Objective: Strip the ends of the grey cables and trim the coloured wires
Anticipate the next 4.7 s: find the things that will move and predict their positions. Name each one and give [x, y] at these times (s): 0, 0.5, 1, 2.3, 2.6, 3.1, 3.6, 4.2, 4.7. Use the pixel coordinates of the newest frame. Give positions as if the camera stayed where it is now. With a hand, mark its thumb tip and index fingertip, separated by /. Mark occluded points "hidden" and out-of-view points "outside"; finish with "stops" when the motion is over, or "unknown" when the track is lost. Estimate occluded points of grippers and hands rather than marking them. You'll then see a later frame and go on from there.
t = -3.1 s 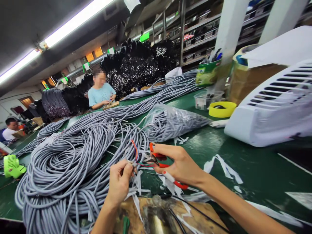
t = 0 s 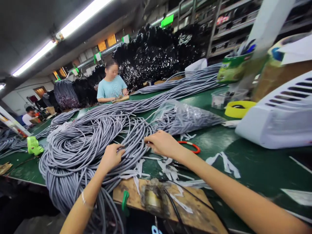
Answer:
grey cable: hidden [93, 125] hidden [141, 146] [142, 145] [142, 147] [141, 145] [138, 146] [143, 144]
left hand: [124, 151]/[126, 149] [95, 121]/[97, 123] unknown
right hand: [149, 144]/[148, 147] [155, 136]/[151, 139] [143, 143]/[141, 145] [146, 145]/[148, 154] [148, 145]/[150, 155] [148, 147]/[148, 154] [149, 146]/[151, 153] [144, 163]/[144, 170] [151, 144]/[151, 151]

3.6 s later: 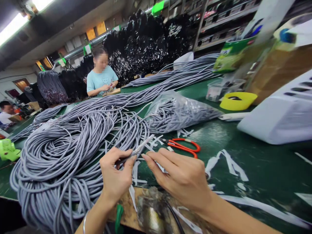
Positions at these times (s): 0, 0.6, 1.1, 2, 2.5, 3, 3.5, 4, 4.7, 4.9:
grey cable: [136, 152] [132, 151] [137, 150] [134, 148] [137, 148] [140, 150] [139, 151] [135, 146] [142, 148] [135, 147]
thin black pick tool: hidden hidden hidden hidden hidden [158, 162] hidden hidden [163, 155] hidden
left hand: [133, 155]/[135, 156] [132, 152]/[136, 153] [135, 152]/[136, 154] [135, 149]/[135, 151] [133, 151]/[134, 153] [136, 154]/[141, 157] [135, 154]/[140, 159] [130, 146]/[134, 147] [138, 152]/[144, 149] [132, 149]/[138, 149]
right hand: [147, 154]/[148, 162] [143, 183]/[142, 189] [149, 151]/[148, 158] [147, 156]/[145, 165] [146, 150]/[146, 161] [147, 151]/[147, 162] [146, 152]/[144, 159] [147, 152]/[146, 159] [148, 145]/[149, 159] [146, 175]/[140, 181]

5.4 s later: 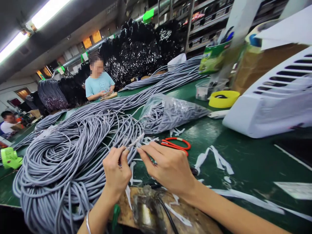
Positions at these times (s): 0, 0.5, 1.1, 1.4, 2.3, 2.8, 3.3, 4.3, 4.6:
grey cable: [129, 148] [130, 150] [131, 150] [129, 149] [128, 156] [97, 135] [125, 146] [128, 154] [127, 154]
thin black pick tool: hidden hidden hidden hidden hidden hidden [146, 158] [151, 152] [150, 158]
left hand: [124, 151]/[130, 151] [126, 151]/[131, 153] [127, 151]/[133, 157] [127, 149]/[129, 155] [127, 151]/[128, 161] [108, 137]/[108, 148] [126, 145]/[126, 144] [123, 156]/[126, 159] [122, 156]/[124, 159]
right hand: [140, 148]/[141, 155] [136, 154]/[134, 159] [136, 154]/[134, 160] [135, 150]/[134, 156] [132, 161]/[130, 167] unknown

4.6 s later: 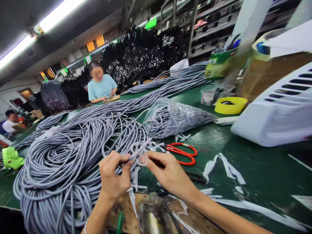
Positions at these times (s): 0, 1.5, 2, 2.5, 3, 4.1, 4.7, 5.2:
grey cable: [133, 158] [134, 158] [135, 157] [137, 157] [133, 157] [141, 161] [137, 158] [137, 155]
thin black pick tool: [158, 163] hidden hidden hidden [164, 190] [168, 153] [158, 160] [167, 151]
left hand: [128, 160]/[131, 163] [131, 158]/[130, 164] [130, 160]/[132, 165] [131, 159]/[134, 165] [130, 159]/[134, 164] [141, 163]/[140, 166] [136, 159]/[130, 147] [138, 156]/[139, 152]
right hand: [140, 155]/[146, 169] [144, 149]/[142, 155] [144, 155]/[143, 160] [148, 157]/[148, 165] [144, 175]/[143, 184] [147, 148]/[151, 154] [141, 161]/[137, 144] [142, 156]/[148, 144]

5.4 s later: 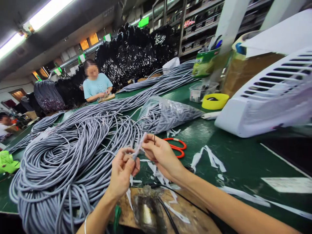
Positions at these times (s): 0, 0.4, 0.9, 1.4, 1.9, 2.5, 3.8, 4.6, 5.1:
grey cable: [135, 155] [125, 150] [131, 155] [135, 159] [128, 156] [125, 156] [132, 161] [130, 161] [133, 163]
thin black pick tool: [155, 140] [153, 157] [153, 157] [149, 158] [144, 158] [157, 137] hidden hidden hidden
left hand: [132, 154]/[131, 151] [126, 152]/[124, 148] [131, 157]/[128, 154] [130, 161]/[132, 159] [128, 156]/[131, 154] [125, 160]/[129, 156] [123, 162]/[131, 165] [122, 162]/[130, 168] [127, 162]/[131, 166]
right hand: [138, 141]/[144, 139] [141, 149]/[139, 155] [141, 150]/[138, 155] [132, 153]/[137, 162] [133, 156]/[129, 154] [147, 136]/[147, 136] [143, 158]/[143, 162] [142, 157]/[141, 162] [140, 157]/[139, 162]

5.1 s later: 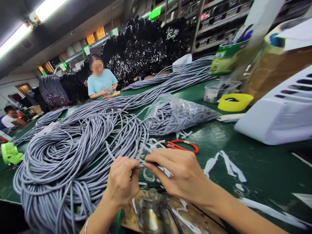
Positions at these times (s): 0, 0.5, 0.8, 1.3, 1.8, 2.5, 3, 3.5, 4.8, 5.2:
grey cable: [141, 164] [145, 164] [142, 164] [139, 162] [130, 155] [136, 160] [141, 163] [131, 163] [131, 167] [135, 160]
thin black pick tool: hidden [171, 155] [166, 162] [160, 172] [174, 196] [169, 178] [166, 168] [159, 170] [161, 179] [164, 154]
left hand: [134, 163]/[139, 168] [139, 165]/[146, 165] [145, 168]/[137, 172] [142, 166]/[128, 163] [130, 154]/[135, 158] [135, 159]/[143, 161] [141, 164]/[146, 162] [131, 152]/[136, 158] [113, 152]/[126, 145] [130, 159]/[137, 168]
right hand: [150, 159]/[148, 164] [151, 151]/[153, 157] [183, 128]/[186, 136] [147, 162]/[138, 162] [152, 173]/[151, 167] [148, 158]/[148, 164] [147, 162]/[146, 170] [143, 169]/[156, 170] [138, 167]/[136, 174] [150, 146]/[149, 152]

